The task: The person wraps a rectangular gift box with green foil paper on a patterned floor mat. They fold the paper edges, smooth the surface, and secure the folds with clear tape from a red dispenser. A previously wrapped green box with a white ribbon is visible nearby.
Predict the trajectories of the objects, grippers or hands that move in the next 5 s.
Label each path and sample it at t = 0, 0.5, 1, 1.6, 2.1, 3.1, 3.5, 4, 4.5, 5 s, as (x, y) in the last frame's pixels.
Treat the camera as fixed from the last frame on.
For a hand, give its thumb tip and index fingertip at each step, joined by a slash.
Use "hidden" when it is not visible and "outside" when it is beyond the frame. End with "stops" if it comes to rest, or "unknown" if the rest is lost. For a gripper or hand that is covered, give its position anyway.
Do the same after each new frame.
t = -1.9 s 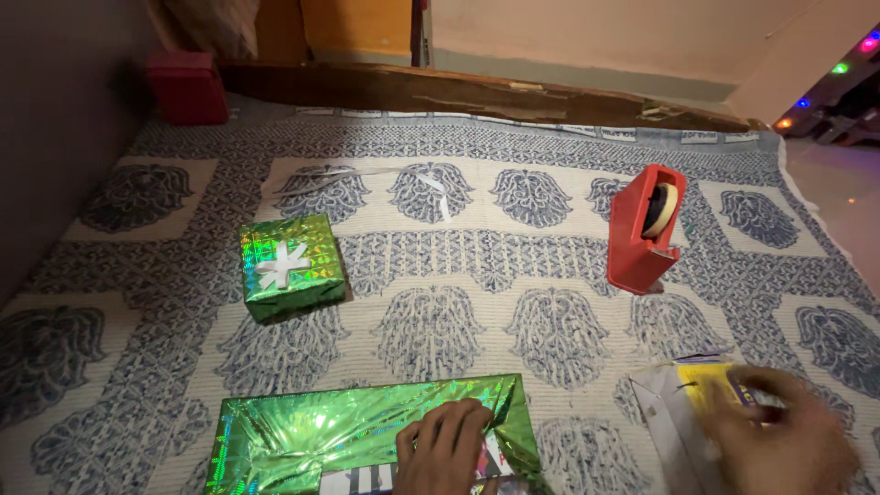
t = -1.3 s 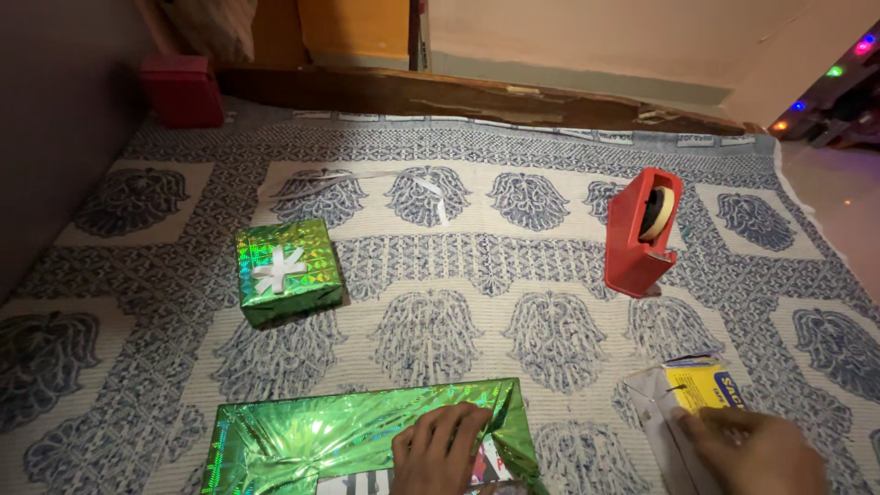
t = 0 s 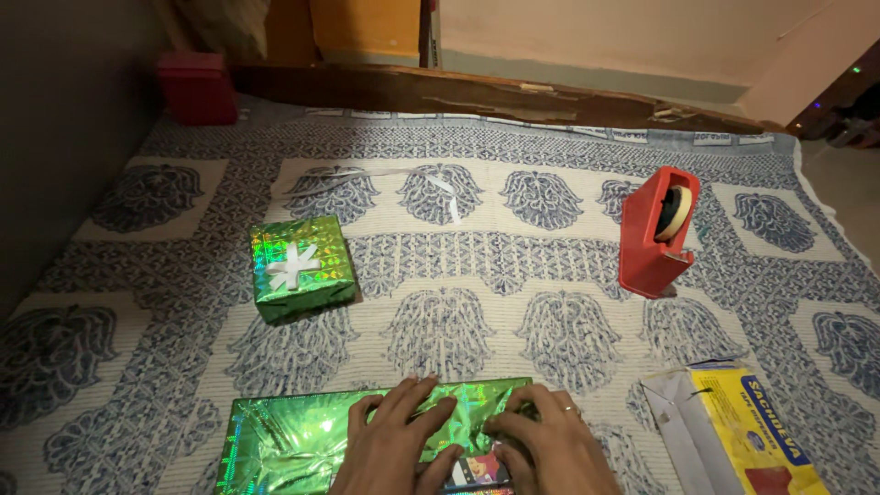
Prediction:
left hand: (453, 455)/(452, 398) (455, 453)/(451, 396) (456, 453)/(450, 398) (455, 460)/(447, 401) (459, 448)/(447, 415) (473, 464)/(460, 417) (464, 452)/(462, 426) (463, 469)/(460, 432) (457, 456)/(462, 431) (472, 472)/(466, 430)
right hand: (507, 457)/(488, 422) (497, 459)/(491, 423) (491, 442)/(491, 422) (740, 407)/(728, 410) (739, 451)/(748, 411) (513, 464)/(503, 418) (520, 463)/(503, 421) (520, 440)/(512, 405) (512, 450)/(498, 424) (517, 426)/(520, 413)

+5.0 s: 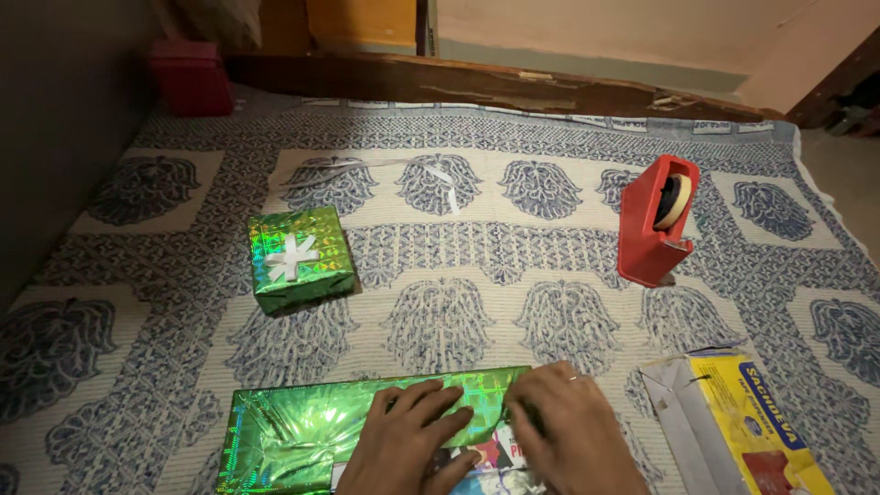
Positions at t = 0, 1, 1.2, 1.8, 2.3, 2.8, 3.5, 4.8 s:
long gift box partly wrapped in green foil: (382, 437) (380, 431) (379, 431) (409, 421) (427, 408) (436, 403) stops
left hand: (470, 457)/(465, 416) (443, 438)/(456, 375) (416, 444)/(444, 371) (361, 459)/(363, 368) (358, 492)/(308, 367) (362, 465)/(376, 405) (390, 440)/(388, 421) (371, 426)/(365, 409)
right hand: (516, 412)/(518, 399) (515, 438)/(532, 413) (526, 461)/(535, 436) (576, 407)/(581, 391) (459, 473)/(443, 379) (471, 456)/(458, 366) (462, 449)/(456, 363) (466, 441)/(456, 362)

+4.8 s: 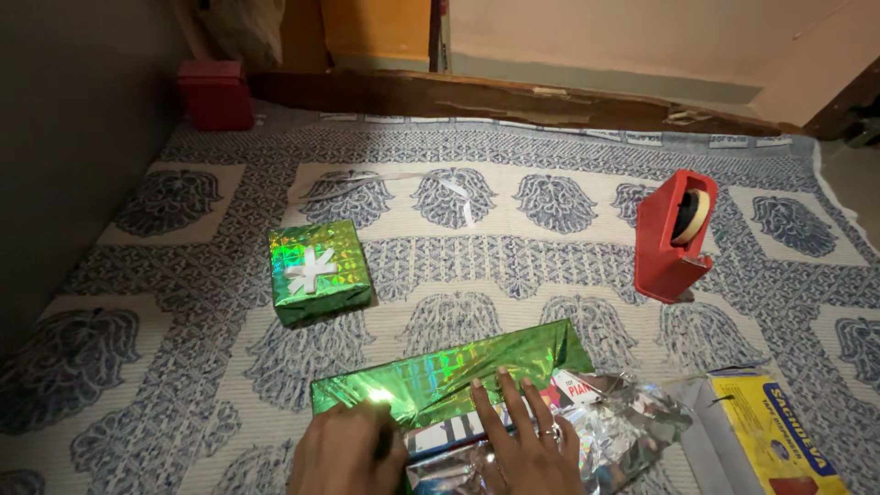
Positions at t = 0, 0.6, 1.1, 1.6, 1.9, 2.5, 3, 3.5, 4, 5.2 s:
long gift box partly wrapped in green foil: (454, 412) (454, 412) (455, 412) (456, 413) (459, 410) (469, 409) (446, 424) (445, 422) (444, 435) (518, 423)
left hand: (390, 441)/(383, 424) (378, 447)/(380, 416) (392, 428)/(393, 408) (387, 457)/(387, 422) (400, 443)/(399, 422) (390, 411)/(395, 388) (382, 416)/(374, 381) (379, 411)/(367, 387) (358, 433)/(313, 372) (401, 466)/(389, 367)
right hand: (483, 459)/(474, 378) (476, 459)/(473, 376) (474, 457)/(473, 375) (477, 460)/(475, 377) (477, 442)/(470, 402) (431, 450)/(432, 409) (401, 427)/(404, 414) (433, 415)/(433, 407) (726, 392)/(715, 416) (441, 441)/(458, 392)

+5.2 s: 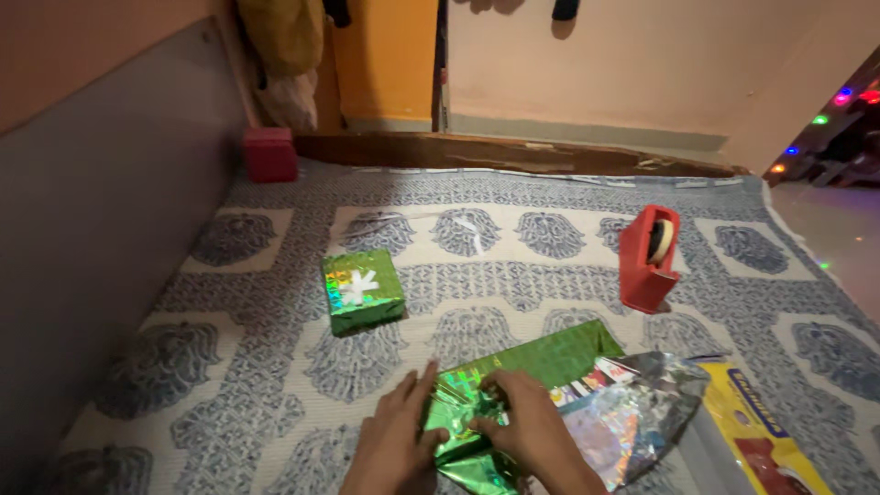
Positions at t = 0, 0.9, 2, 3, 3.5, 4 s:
left hand: (443, 440)/(429, 363) (435, 451)/(425, 375) (436, 413)/(431, 407) (435, 409)/(428, 398) (466, 444)/(455, 418) (443, 426)/(431, 398)
right hand: (473, 419)/(484, 381) (456, 412)/(473, 398) (466, 406)/(469, 399) (460, 412)/(455, 397) (640, 395)/(638, 395) (697, 420)/(724, 434)

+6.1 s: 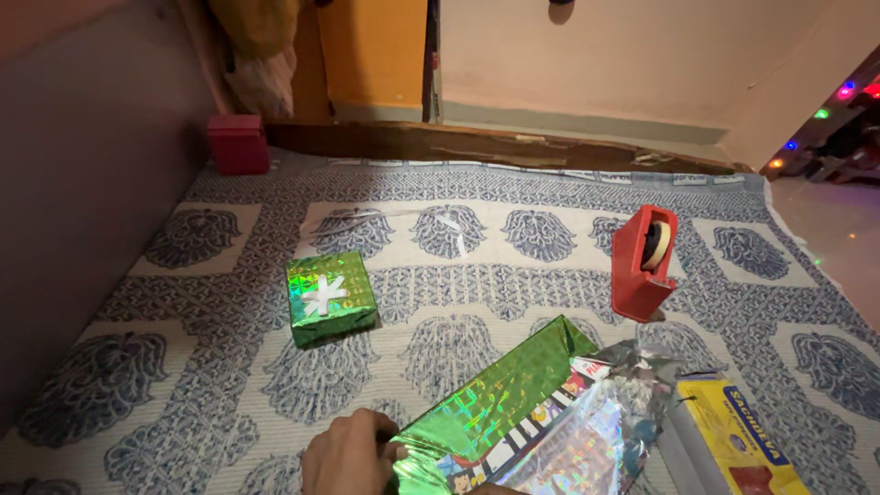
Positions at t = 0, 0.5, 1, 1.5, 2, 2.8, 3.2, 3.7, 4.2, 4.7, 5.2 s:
long gift box partly wrapped in green foil: (512, 419) (514, 428) (497, 409) (476, 390) (477, 395) (476, 386) (475, 388) (483, 391) stops
left hand: (402, 452)/(385, 428) (413, 467)/(385, 441) outside/(383, 488) (486, 493)/(423, 490) outside/(424, 494) outside/(510, 494) outside outside outside/(507, 480) (481, 493)/(478, 438) (478, 494)/(477, 445)

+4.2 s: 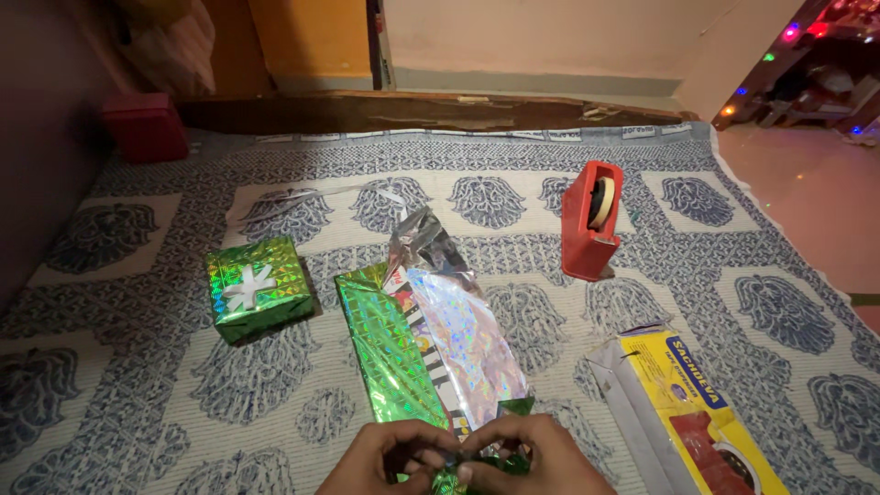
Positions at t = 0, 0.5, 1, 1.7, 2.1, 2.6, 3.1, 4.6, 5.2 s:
left hand: (427, 478)/(452, 451) (427, 467)/(422, 412) (426, 468)/(423, 419) (411, 470)/(426, 417) (404, 470)/(421, 417) (419, 490)/(440, 439) outside/(441, 448) (417, 494)/(439, 443) outside/(426, 423)
right hand: (472, 477)/(470, 454) (618, 398)/(630, 399) (642, 424)/(684, 413) (649, 385)/(697, 370) (471, 477)/(464, 430) (464, 481)/(467, 458) (472, 469)/(467, 458) (459, 483)/(457, 457) (463, 482)/(439, 472)

